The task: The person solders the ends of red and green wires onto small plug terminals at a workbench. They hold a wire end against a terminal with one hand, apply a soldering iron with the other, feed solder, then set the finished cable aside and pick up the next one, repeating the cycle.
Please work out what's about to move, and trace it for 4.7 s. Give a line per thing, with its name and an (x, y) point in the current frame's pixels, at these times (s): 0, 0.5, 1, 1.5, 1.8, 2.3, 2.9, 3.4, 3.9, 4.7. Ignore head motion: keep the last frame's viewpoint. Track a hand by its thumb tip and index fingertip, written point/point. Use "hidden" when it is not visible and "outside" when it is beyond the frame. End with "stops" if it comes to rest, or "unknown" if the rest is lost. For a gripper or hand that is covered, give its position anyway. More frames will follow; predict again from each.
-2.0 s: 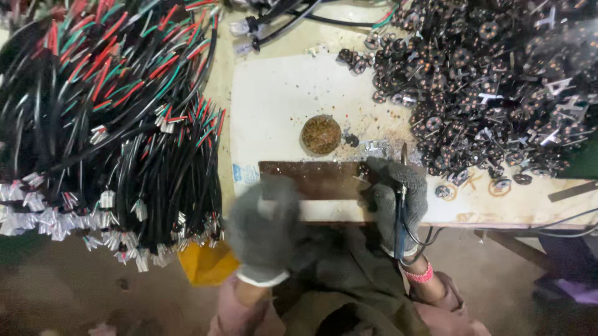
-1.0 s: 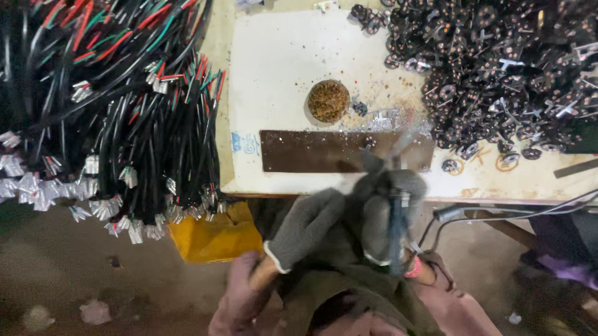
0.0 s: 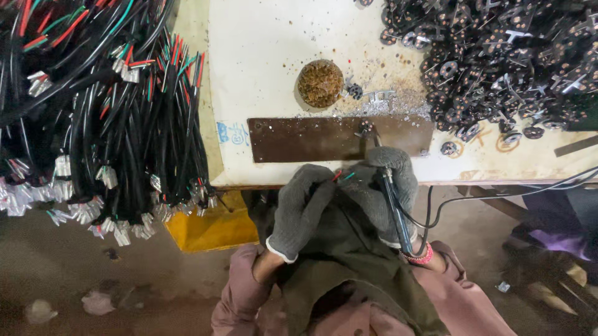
blue-handled soldering iron: (392, 198) (385, 197) (402, 179) (405, 144) (378, 152) (389, 181) (379, 188) (385, 181) (385, 179) (384, 175)
black cable with red and green wires: (327, 185) (319, 177) (325, 176) (270, 129) (292, 156) (288, 150) (290, 150) (290, 149) (289, 147) (285, 144)
round black plug terminal: (366, 130) (366, 130) (366, 130) (366, 130) (344, 129) (344, 116) stops
left hand: (329, 186)/(328, 176) (326, 178)/(325, 169) (342, 171)/(342, 165) (315, 89)/(305, 85) (325, 136)/(320, 129) (340, 136)/(336, 126) (342, 137)/(337, 131) (343, 136)/(338, 127) (343, 132)/(338, 124) (342, 132)/(339, 120)
right hand: (345, 186)/(366, 167) (341, 185)/(351, 165) (358, 166)/(380, 144) (365, 121)/(395, 102) (348, 136)/(360, 118) (372, 169)/(376, 155) (362, 176)/(363, 165) (362, 168)/(367, 159) (362, 167)/(367, 156) (362, 164)/(369, 150)

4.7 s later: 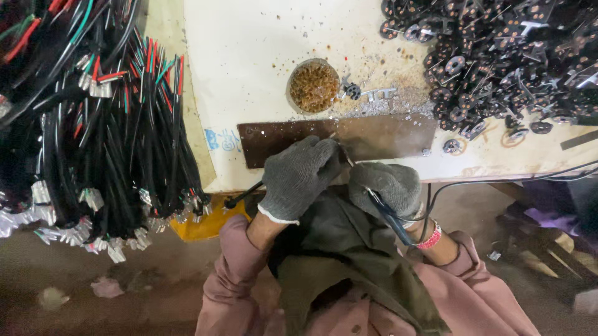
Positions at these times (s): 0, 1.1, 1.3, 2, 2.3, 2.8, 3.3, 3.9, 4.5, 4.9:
blue-handled soldering iron: (376, 198) (377, 197) (378, 197) (382, 195) (448, 208) (409, 180) (411, 176) (402, 174) (369, 158) (365, 199)
black cable with red and green wires: (282, 173) (283, 175) (282, 174) (284, 171) (278, 176) (285, 176) (280, 171) (285, 170) (285, 169) (297, 173)
left hand: (336, 159)/(332, 149) (336, 159)/(331, 146) (337, 159)/(332, 143) (339, 156)/(334, 143) (332, 162)/(330, 151) (336, 158)/(331, 155) (336, 153)/(331, 145) (341, 154)/(337, 143) (341, 159)/(332, 146) (339, 143)/(332, 145)
right hand: (356, 185)/(361, 175) (356, 190)/(361, 177) (356, 186)/(361, 177) (360, 183)/(367, 174) (417, 186)/(419, 172) (399, 171)/(400, 159) (389, 154)/(395, 143) (380, 154)/(384, 141) (349, 146)/(363, 127) (359, 177)/(352, 175)

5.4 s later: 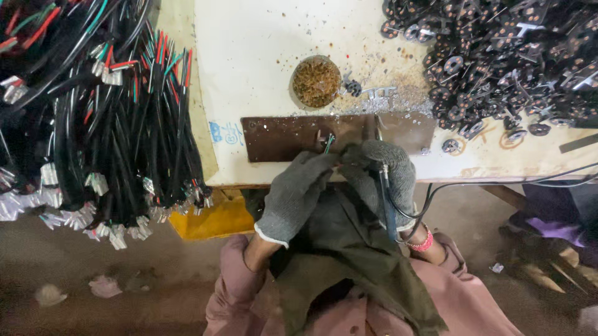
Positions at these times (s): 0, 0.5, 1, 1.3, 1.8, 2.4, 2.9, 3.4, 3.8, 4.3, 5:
blue-handled soldering iron: (386, 185) (395, 185) (401, 171) (399, 175) (411, 174) (401, 178) (381, 181) (384, 177) (381, 172) (385, 168) (383, 193)
black cable with red and green wires: (308, 179) (314, 180) (309, 172) (318, 176) (267, 141) (296, 166) (318, 182) (317, 172) (315, 168) stops
round black plug terminal: (326, 138) (330, 144) (325, 134) (340, 142) (263, 91) (305, 131) (349, 147) (348, 144) (349, 139) stops
left hand: (328, 174)/(328, 155) (332, 171)/(331, 163) (330, 163)/(330, 154) (342, 168)/(340, 159) (289, 121)/(284, 118) (315, 156)/(313, 150) (349, 178)/(345, 170) (342, 156)/(341, 147) stops
right hand: (355, 175)/(365, 150) (350, 171)/(372, 154) (363, 151)/(364, 138) (358, 166)/(385, 138) (375, 157)/(396, 142) (368, 156)/(387, 145) (362, 169)/(361, 146) (359, 154)/(367, 144) (351, 157)/(364, 139) (352, 160)/(368, 136) (363, 179)/(373, 166)

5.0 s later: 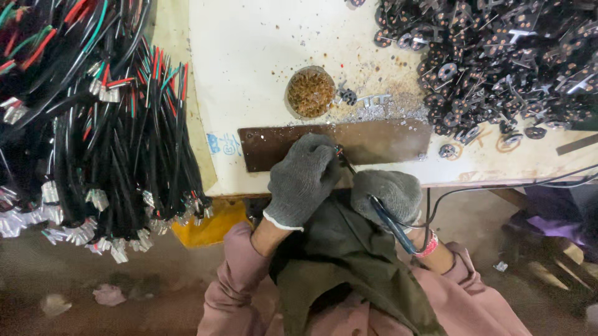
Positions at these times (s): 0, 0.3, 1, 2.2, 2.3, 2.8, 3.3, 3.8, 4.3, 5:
blue-handled soldering iron: (377, 203) (381, 203) (381, 201) (383, 201) (385, 200) (380, 202) (379, 198) (397, 198) (400, 187) (435, 227)
black cable with red and green wires: (308, 177) (310, 178) (310, 175) (310, 176) (311, 175) (309, 177) (312, 179) (317, 182) (290, 188) (284, 189)
round black plug terminal: (338, 149) (339, 151) (339, 150) (341, 151) (340, 151) (337, 150) (339, 153) (342, 158) (311, 161) (316, 161)
left hand: (335, 166)/(332, 156) (338, 162)/(332, 156) (341, 160)/(336, 153) (338, 164)/(334, 155) (338, 163)/(335, 154) (339, 166)/(331, 153) (337, 161)/(332, 158) (337, 165)/(334, 166) (307, 162)/(308, 164) (313, 166)/(310, 167)
right hand: (357, 189)/(366, 177) (358, 190)/(368, 180) (360, 192)/(366, 183) (360, 188)/(365, 180) (360, 188)/(366, 180) (358, 190)/(364, 179) (362, 188)/(367, 178) (380, 180)/(379, 166) (386, 170)/(388, 158) (387, 190)/(395, 175)

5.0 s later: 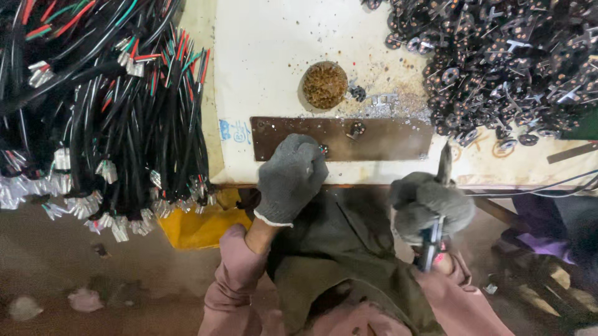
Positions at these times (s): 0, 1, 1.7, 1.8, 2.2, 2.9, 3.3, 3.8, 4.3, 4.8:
blue-handled soldering iron: (436, 215) (386, 171) (426, 162) (421, 154) (393, 200) (405, 193) (402, 190) (395, 191) (398, 184) (401, 166)
black cable with red and green wires: (290, 175) (322, 177) hidden hidden hidden hidden hidden hidden hidden hidden
round black plug terminal: (323, 149) (352, 142) hidden hidden hidden hidden hidden hidden hidden hidden
black cable with red and green wires: hidden hidden hidden hidden (339, 192) (333, 179) (331, 175) (326, 182) (329, 178) (286, 150)
left hand: (319, 154)/(317, 155) (340, 175)/(333, 156) (284, 137)/(262, 117) (205, 130)/(184, 116) (368, 176)/(366, 150) (335, 183)/(335, 178) (337, 176)/(334, 162) (336, 184)/(334, 172) (341, 184)/(340, 173) (319, 113)/(311, 108)
right hand: (391, 180)/(400, 163) (367, 159)/(373, 145) (403, 142)/(417, 133) (400, 136)/(411, 122) (390, 172)/(406, 156) (368, 175)/(393, 157) (358, 173)/(380, 158) (358, 182)/(370, 165) (357, 177)/(372, 159) (369, 148)/(392, 133)

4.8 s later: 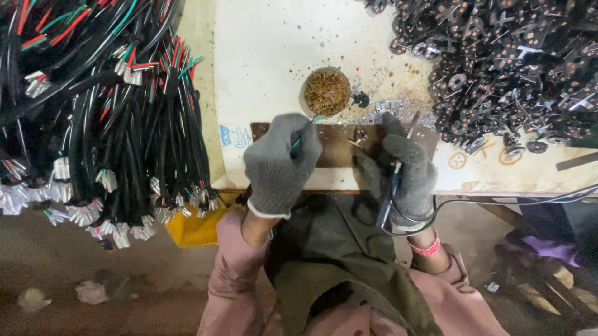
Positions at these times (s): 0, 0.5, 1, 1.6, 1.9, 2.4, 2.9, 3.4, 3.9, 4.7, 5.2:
blue-handled soldering iron: (395, 179) (373, 174) (392, 198) (386, 199) (388, 198) (390, 199) (383, 198) (386, 193) (410, 192) (432, 205) (377, 167)
round black plug terminal: (359, 137) (343, 145) (344, 146) (344, 146) (344, 146) (344, 146) (344, 146) (344, 146) (343, 144) (348, 154) hidden
black cable with red and green wires: (280, 163) (294, 179) (289, 181) (291, 180) (290, 181) (290, 180) (289, 180) (289, 178) (289, 178) stops
left hand: (314, 126)/(305, 122) (328, 163)/(325, 152) (337, 163)/(334, 152) (342, 156)/(339, 147) (345, 158)/(340, 147) (344, 160)/(340, 147) (340, 157)/(337, 152) (341, 158)/(339, 147) (344, 157)/(341, 146) (348, 162)/(340, 161) (350, 171)/(338, 158)
right hand: (364, 159)/(386, 146) (342, 164)/(358, 145) (371, 188)/(375, 177) (363, 187)/(368, 174) (363, 186)/(367, 174) (365, 186)/(368, 177) (365, 184)/(366, 173) (363, 182)/(369, 171) (388, 172)/(388, 160) (407, 177)/(401, 187) (358, 151)/(366, 130)

